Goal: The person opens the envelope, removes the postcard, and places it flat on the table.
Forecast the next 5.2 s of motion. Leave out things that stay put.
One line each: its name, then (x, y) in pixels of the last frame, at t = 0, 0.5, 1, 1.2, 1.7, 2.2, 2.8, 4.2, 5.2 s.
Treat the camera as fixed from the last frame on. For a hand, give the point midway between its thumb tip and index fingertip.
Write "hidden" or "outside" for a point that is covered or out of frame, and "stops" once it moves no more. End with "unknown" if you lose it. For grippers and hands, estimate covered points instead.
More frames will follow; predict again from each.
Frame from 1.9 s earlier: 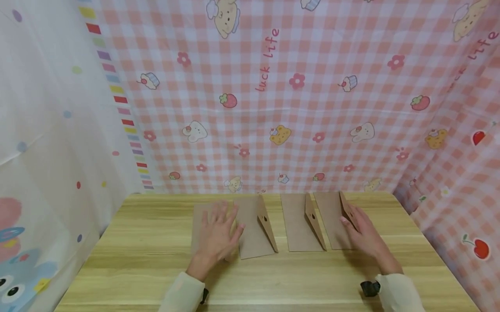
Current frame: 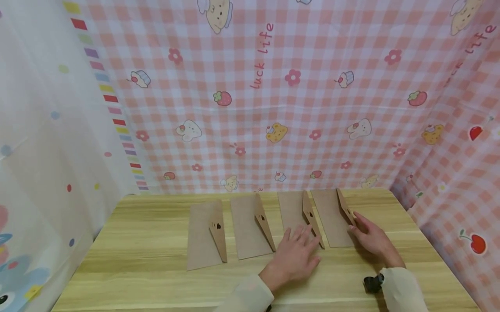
left hand: (317, 241) (334, 249) (340, 251) (339, 252) stops

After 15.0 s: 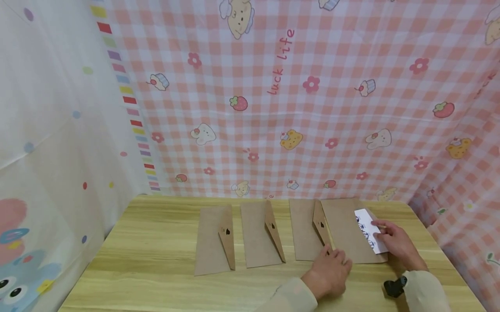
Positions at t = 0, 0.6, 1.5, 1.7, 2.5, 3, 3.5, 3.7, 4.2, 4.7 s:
white postcard with blue logo: (370, 231) (371, 231) (373, 232) (374, 232) (378, 234) (381, 233) (382, 232) (382, 232) (384, 232) (389, 231)
right hand: (368, 225) (370, 225) (374, 226) (376, 226) (384, 228) (388, 227) (390, 227) (390, 227) (391, 227) (398, 226)

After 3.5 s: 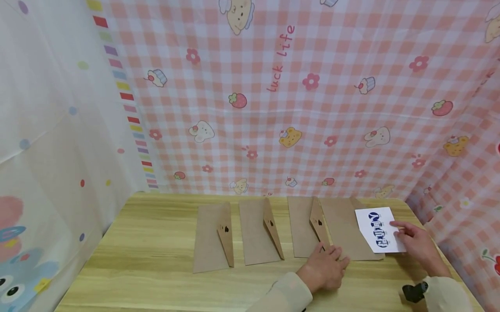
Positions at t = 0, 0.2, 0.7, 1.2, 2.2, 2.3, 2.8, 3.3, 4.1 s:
white postcard with blue logo: (380, 230) (380, 230) (381, 229) (387, 229) (391, 228) (390, 230) (388, 229) (388, 234) (390, 262)
right hand: (387, 225) (387, 225) (389, 225) (395, 223) (391, 223) (391, 223) (390, 221) (390, 228) (387, 243)

